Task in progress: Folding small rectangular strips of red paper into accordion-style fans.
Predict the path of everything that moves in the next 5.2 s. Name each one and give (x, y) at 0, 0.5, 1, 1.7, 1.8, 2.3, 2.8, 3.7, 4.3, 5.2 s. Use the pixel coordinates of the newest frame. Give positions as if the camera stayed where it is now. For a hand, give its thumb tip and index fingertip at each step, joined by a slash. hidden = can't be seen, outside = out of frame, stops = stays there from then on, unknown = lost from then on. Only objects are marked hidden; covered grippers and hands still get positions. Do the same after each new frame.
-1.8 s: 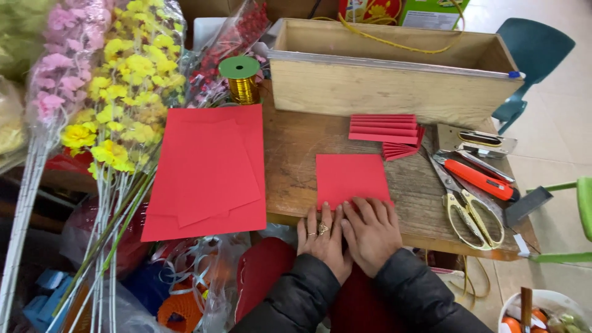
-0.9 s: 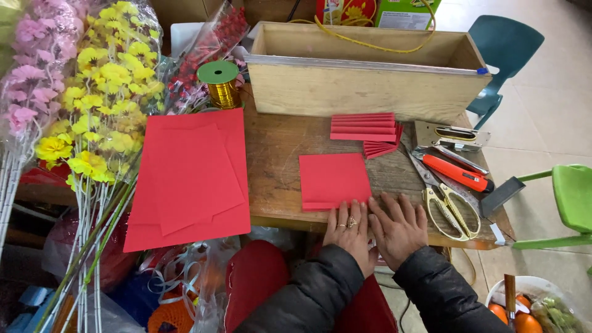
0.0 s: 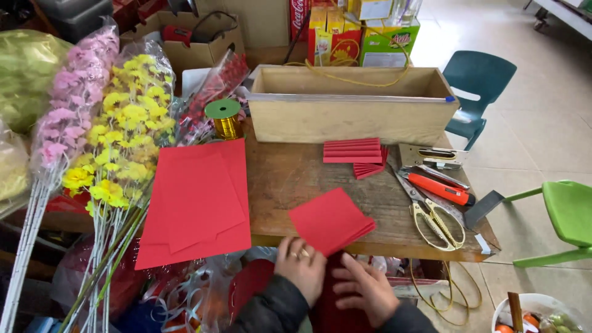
small red paper sheet: (331, 221) (335, 189) (328, 203) (328, 202) (327, 203) (326, 202) (326, 201) (326, 200) (327, 201) (336, 229)
left hand: (322, 259)/(317, 260) (310, 235)/(300, 222) (321, 228)/(318, 228) (318, 222)/(316, 218) (319, 223)/(317, 219) (332, 241)/(316, 217) (335, 248)/(315, 217) (330, 254)/(315, 218) (365, 262)/(351, 218) (335, 282)/(331, 265)
right hand: (346, 257)/(341, 264) (349, 216)/(340, 199) (345, 231)/(341, 226) (345, 219)/(345, 216) (344, 220)/(344, 217) (349, 234)/(345, 220) (349, 240)/(345, 221) (325, 236)/(327, 215) (362, 240)/(360, 220) (345, 246)/(344, 247)

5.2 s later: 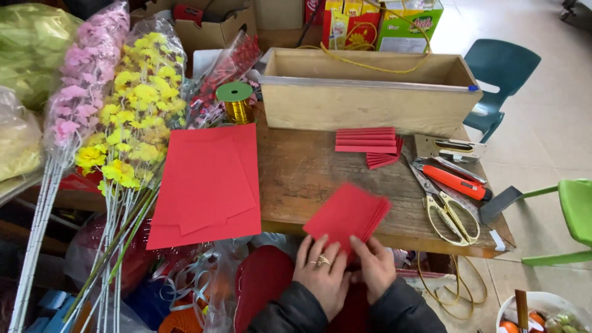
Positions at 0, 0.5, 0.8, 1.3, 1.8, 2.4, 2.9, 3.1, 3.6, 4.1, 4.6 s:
small red paper sheet: (347, 217) (334, 192) stops
left hand: (345, 270)/(341, 253) (329, 223)/(325, 201) (327, 217)/(328, 213) (327, 211)/(327, 205) (328, 212)/(327, 207) (329, 213)/(327, 209) (353, 239)/(335, 207) (361, 243)/(336, 206) (358, 244)/(336, 204) (353, 243)/(335, 205) (367, 249)/(345, 208)
right hand: (356, 235)/(354, 236) (353, 214)/(343, 203) (352, 219)/(344, 210) (352, 205)/(352, 201) (352, 206)/(352, 204) (366, 210)/(359, 200) (372, 210)/(366, 189) (370, 211)/(364, 189) (358, 226)/(348, 204) (354, 225)/(351, 206) (367, 224)/(363, 205)

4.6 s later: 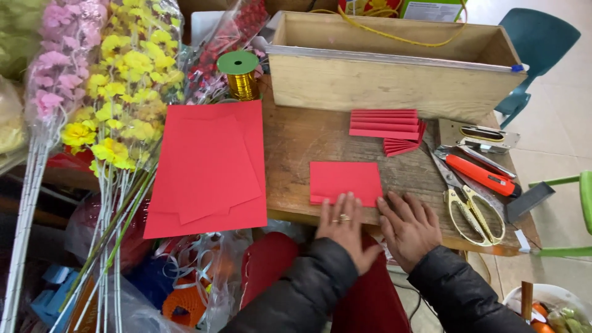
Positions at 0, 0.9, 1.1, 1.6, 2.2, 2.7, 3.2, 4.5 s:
small red paper sheet: (346, 183) (358, 211) (358, 156) (346, 189) stops
left hand: (380, 247)/(358, 200) (358, 273)/(349, 254) (335, 238)/(326, 219) (340, 209)/(344, 203) (341, 203)/(338, 196) (340, 205)/(337, 198) (354, 233)/(341, 199) (328, 239)/(314, 199)
right hand: (383, 220)/(379, 200) (359, 230)/(357, 227) (385, 204)/(380, 174) (369, 213)/(360, 204) (362, 202)/(362, 196) (363, 202)/(362, 199) (355, 221)/(353, 199) (381, 223)/(378, 199)

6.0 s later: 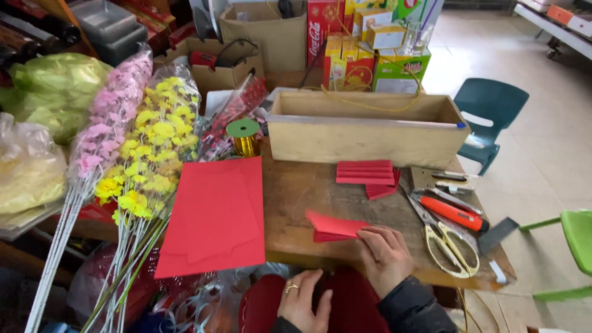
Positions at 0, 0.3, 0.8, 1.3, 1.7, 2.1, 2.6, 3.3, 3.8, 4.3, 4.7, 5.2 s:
small red paper sheet: (339, 228) (347, 212) (331, 222) (330, 224) (332, 225) (328, 225) stops
left hand: (328, 291)/(320, 271) (342, 241)/(343, 220) (318, 237)/(328, 226) (326, 236)/(326, 228) (326, 239)/(323, 231) (325, 241)/(321, 233) (326, 241)/(322, 235) (354, 265)/(335, 232) (355, 272)/(334, 231) (350, 270)/(333, 232) (352, 275)/(334, 230) (337, 278)/(318, 232)
right hand: (359, 243)/(358, 235) (364, 230)/(361, 224) (355, 237)/(350, 228) (349, 227)/(347, 223) (345, 229)/(345, 226) (346, 231)/(347, 228) (355, 233)/(349, 228) (363, 233)/(354, 225) (365, 241)/(353, 226) (341, 248)/(338, 231) (361, 245)/(357, 231) (361, 246)/(356, 232)

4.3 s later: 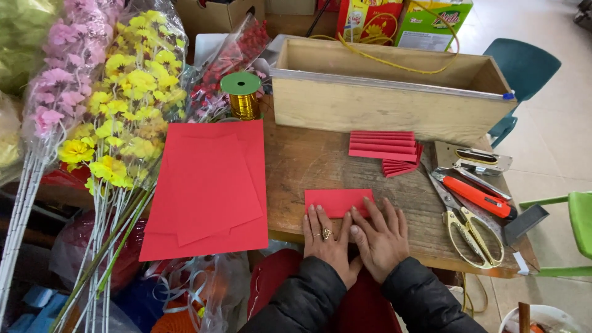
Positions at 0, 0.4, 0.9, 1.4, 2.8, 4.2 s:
small red paper sheet: (339, 203) (340, 201) (339, 203) (347, 223) (349, 212) (349, 212)
left hand: (364, 253)/(348, 211) (365, 257)/(349, 210) (347, 259)/(328, 210) (318, 243)/(318, 243) (337, 218)/(337, 212) (321, 224)/(325, 213)
right hand: (356, 230)/(353, 209) (379, 227)/(374, 210) (378, 227)/(373, 211) (370, 266)/(371, 250) (361, 217)/(361, 210) (337, 235)/(329, 219)

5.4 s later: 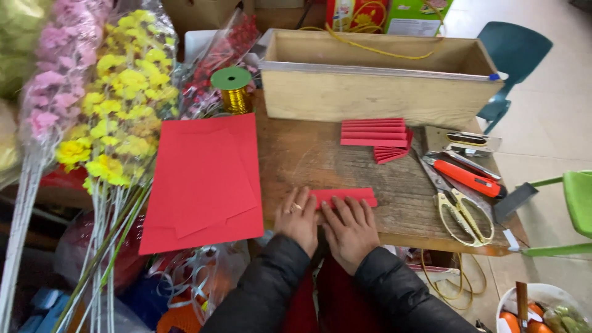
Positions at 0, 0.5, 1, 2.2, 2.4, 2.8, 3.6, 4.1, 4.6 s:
small red paper sheet: (342, 197) (341, 196) (340, 196) (360, 226) (349, 191) (346, 203) stops
left hand: (320, 215)/(315, 197) (334, 224)/(325, 203) (362, 228)/(344, 212) (339, 233)/(343, 224) (338, 237)/(331, 214) (330, 209)/(339, 206) (339, 209)/(337, 202) stops
right hand: (326, 224)/(324, 205) (332, 224)/(327, 200) (374, 220)/(375, 199) unknown

